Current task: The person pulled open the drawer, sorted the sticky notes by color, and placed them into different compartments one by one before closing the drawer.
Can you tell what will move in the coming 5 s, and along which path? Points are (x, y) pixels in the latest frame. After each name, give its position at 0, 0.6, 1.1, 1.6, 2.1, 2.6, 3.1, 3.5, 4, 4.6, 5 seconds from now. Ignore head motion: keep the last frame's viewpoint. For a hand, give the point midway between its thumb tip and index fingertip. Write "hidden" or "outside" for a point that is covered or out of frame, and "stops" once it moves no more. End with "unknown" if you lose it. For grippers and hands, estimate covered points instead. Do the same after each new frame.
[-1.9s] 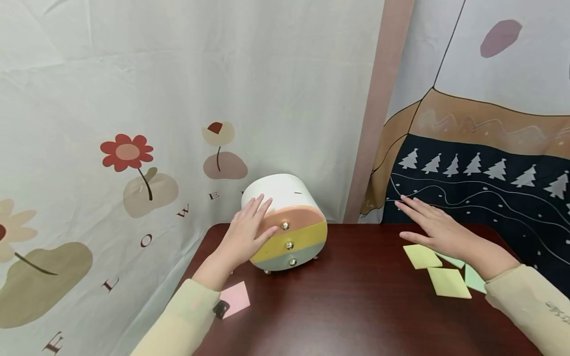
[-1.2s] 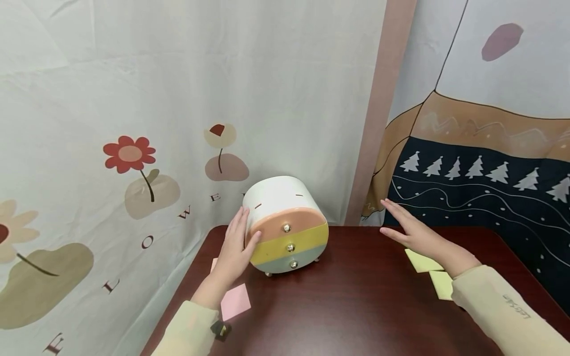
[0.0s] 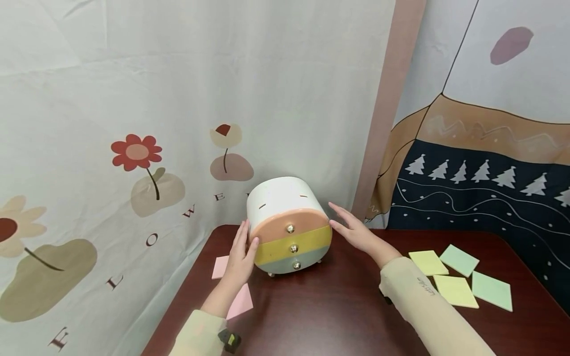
white oval mini drawer cabinet: (289, 225) (289, 225) (289, 225) (292, 225) (298, 225) (305, 225) (312, 224) (318, 224) (327, 224) (335, 225) (341, 224)
orange drawer with gold knob: (290, 223) (290, 223) (290, 223) (293, 224) (298, 225) (305, 225) (312, 225) (318, 225) (327, 226) (335, 226) (341, 227)
left hand: (245, 229) (247, 228) (247, 228) (248, 227) (254, 226) (262, 225) (269, 224) (276, 223) (284, 222) (292, 222) (298, 222)
right hand: (322, 213) (310, 212) (311, 211) (313, 213) (320, 214) (329, 215) (337, 216) (343, 217) (353, 218) (362, 220) (369, 221)

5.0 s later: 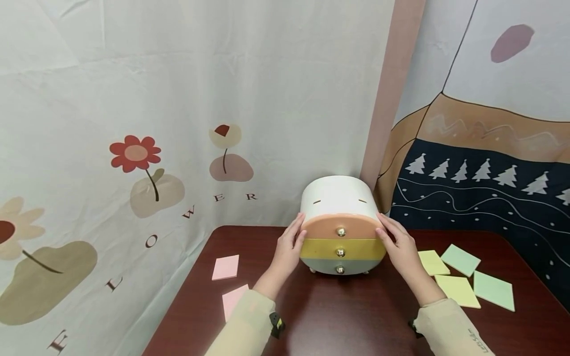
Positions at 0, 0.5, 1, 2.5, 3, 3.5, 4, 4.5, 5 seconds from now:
white oval mini drawer cabinet: (341, 224) (346, 225) (351, 224) stops
orange drawer with gold knob: (341, 227) (346, 227) (352, 227) stops
left hand: (298, 222) (303, 222) (308, 222) (309, 207) (314, 204) stops

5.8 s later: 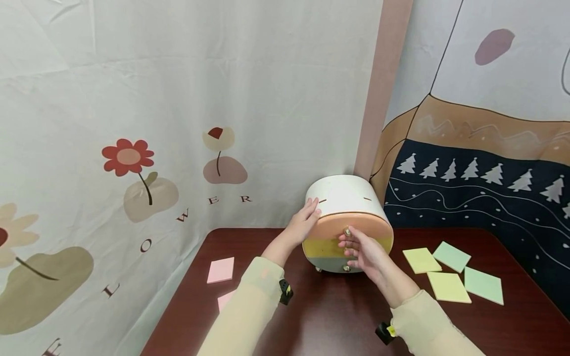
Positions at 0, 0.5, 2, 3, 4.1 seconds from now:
orange drawer with gold knob: (349, 226) (351, 231) (352, 236) stops
right hand: (337, 232) (338, 238) (339, 251) (340, 255) (383, 274)

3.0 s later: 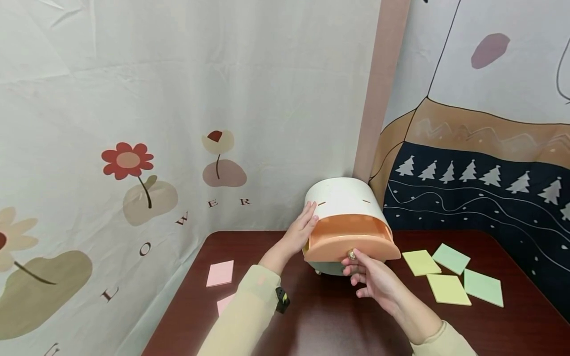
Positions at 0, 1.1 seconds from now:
right hand: (339, 258) (383, 276)

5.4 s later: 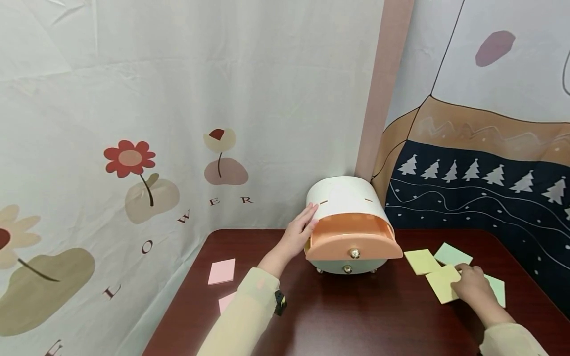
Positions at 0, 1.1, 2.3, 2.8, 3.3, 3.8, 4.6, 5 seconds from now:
yellow sticky note pad: (444, 284) (440, 278) (433, 253) (428, 244) (420, 237) (408, 235) (388, 230) (378, 229)
right hand: (450, 277) (438, 271) (430, 258) (425, 249) (419, 244) (409, 245) (390, 238) (382, 235)

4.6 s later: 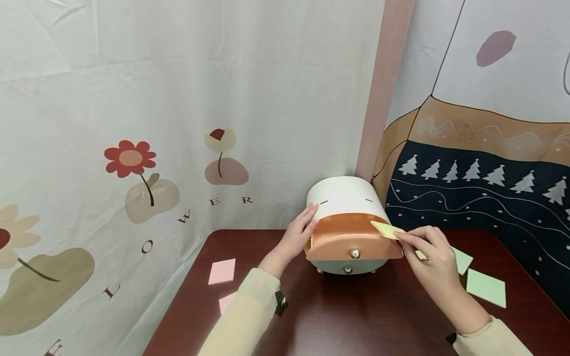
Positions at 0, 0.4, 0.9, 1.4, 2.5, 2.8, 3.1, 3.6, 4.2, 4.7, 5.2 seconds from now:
yellow sticky note pad: (388, 230) (379, 229) (372, 226) (371, 222) (373, 230) (372, 230) stops
right hand: (391, 238) (382, 236) (377, 231) (374, 225) (372, 231) (371, 231) (369, 230) (372, 228) (376, 227) (397, 226) (414, 229)

